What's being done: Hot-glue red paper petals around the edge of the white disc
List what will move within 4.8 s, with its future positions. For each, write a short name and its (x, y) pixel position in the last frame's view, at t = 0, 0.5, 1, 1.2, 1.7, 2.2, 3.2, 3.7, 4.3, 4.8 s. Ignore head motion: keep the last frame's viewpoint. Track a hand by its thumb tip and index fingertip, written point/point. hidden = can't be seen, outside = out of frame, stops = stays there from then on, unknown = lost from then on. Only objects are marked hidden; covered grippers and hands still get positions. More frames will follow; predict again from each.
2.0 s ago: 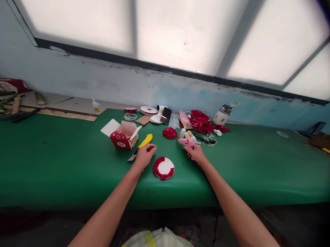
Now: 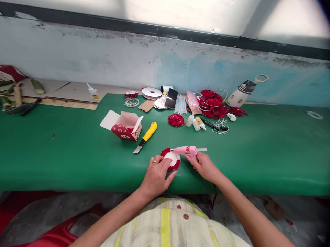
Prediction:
pink hot glue gun: (186, 151) (185, 156) (194, 144) (200, 136) (192, 136) stops
left hand: (175, 172)/(173, 164) (174, 170)/(172, 167) (173, 170)/(172, 168) (173, 171)/(172, 168) (174, 169)/(175, 166) (152, 155)/(153, 153) (114, 109)/(121, 109) unknown
right hand: (187, 157)/(190, 162) (187, 162)/(194, 169) (196, 151)/(200, 155) (200, 142)/(200, 145) (192, 140)/(194, 143) (194, 144)/(194, 137) (189, 169)/(187, 171) (187, 165)/(185, 169) (190, 166)/(186, 170) (191, 166)/(188, 171)

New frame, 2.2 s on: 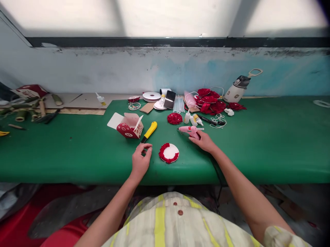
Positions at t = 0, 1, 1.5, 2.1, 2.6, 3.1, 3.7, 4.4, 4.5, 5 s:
red paper petal: hidden hidden hidden hidden (127, 119) (167, 141) (168, 142) (166, 144) (166, 144) (168, 146)
left hand: (152, 148)/(152, 147) (118, 110)/(123, 111) unknown
right hand: (190, 138)/(191, 132) (186, 159)/(184, 161) (184, 157)/(182, 160) (186, 156)/(183, 161) (186, 156)/(184, 161) (169, 143)/(171, 144) (168, 145)/(172, 147) (168, 145)/(169, 146) (169, 145)/(169, 147) (171, 148)/(168, 151)

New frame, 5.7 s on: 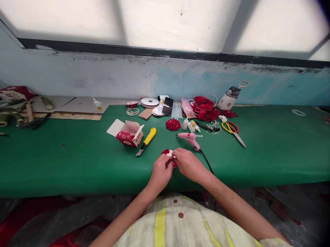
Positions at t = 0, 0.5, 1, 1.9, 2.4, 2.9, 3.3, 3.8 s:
left hand: (171, 161)/(176, 161) (173, 162)/(177, 164) (172, 160)/(176, 161) (171, 159)/(173, 163) (171, 158)/(172, 161) (171, 158)/(172, 161) (172, 159)/(172, 162) (169, 158)/(169, 161)
right hand: (178, 159)/(175, 161) (179, 160)/(176, 163) (177, 160)/(177, 163) (174, 160)/(173, 164) (173, 160)/(171, 163) (172, 159)/(172, 162) (171, 159)/(172, 163) (173, 156)/(174, 161)

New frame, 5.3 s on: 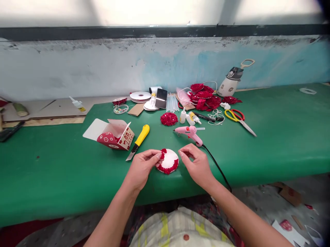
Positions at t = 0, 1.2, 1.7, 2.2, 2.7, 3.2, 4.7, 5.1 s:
pink hot glue gun: (189, 132) (192, 128) (188, 137) (189, 138) stops
red paper petal: (162, 156) (163, 135) (164, 134) (164, 134) (164, 135) (164, 135) (162, 136) (164, 140)
left hand: (164, 155)/(164, 156) (164, 133)/(165, 135) (165, 133)/(166, 135) (165, 133)/(167, 136) (165, 133)/(166, 136) (165, 134)/(167, 136) (162, 134)/(164, 136) (165, 139)/(167, 141)
right hand: (181, 153)/(179, 156) (190, 133)/(186, 137) (188, 143)/(183, 144) (188, 145)/(185, 146) (187, 145)/(186, 147) (187, 146)/(185, 148) (187, 147)/(187, 149) (190, 146)/(192, 152)

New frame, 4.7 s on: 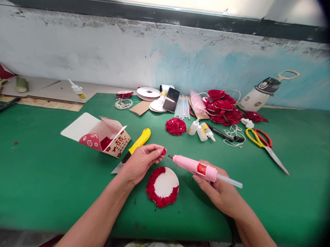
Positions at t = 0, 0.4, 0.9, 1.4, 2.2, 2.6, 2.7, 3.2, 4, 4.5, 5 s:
pink hot glue gun: (196, 168) (200, 168) (193, 171) (190, 169) (191, 170) (194, 172) (195, 172) (195, 171) (193, 174) (192, 174) (189, 179)
red paper petal: (164, 152) (166, 157) (167, 160) (169, 163) (168, 168) (168, 168) (168, 168) (170, 169) (169, 168) (168, 169) (166, 169)
left hand: (165, 150)/(166, 152) (168, 157)/(169, 159) (169, 160)/(169, 160) (170, 163)/(172, 163) (169, 167)/(169, 169) (167, 167)/(167, 169) (167, 167)/(168, 169) (168, 167)/(169, 170) (169, 167)/(170, 168) (167, 167)/(169, 169) (165, 167)/(168, 171)
right hand: (196, 177)/(195, 179) (201, 178)/(201, 185) (196, 181)/(208, 191) (192, 179)/(203, 188) (193, 181)/(206, 188) (195, 182)/(205, 191) (196, 182)/(207, 192) (197, 181)/(205, 191) (196, 184)/(192, 186) (195, 183)/(203, 193) (191, 187)/(196, 194)

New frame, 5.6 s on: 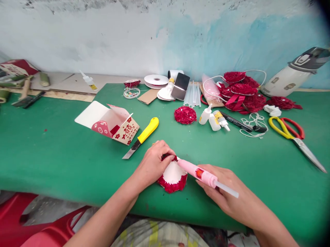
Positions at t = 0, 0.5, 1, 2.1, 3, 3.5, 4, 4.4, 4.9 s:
pink hot glue gun: (198, 174) (195, 179) (197, 183) (188, 188) (188, 190) (187, 187) (186, 186) (186, 186) (196, 186)
right hand: (201, 181)/(199, 183) (200, 185)/(198, 190) (203, 187)/(200, 190) (199, 190)/(190, 190) (194, 198)/(191, 191) (193, 192)/(188, 188) (199, 192)/(191, 190) (196, 193)/(192, 193) (201, 195)/(202, 195)

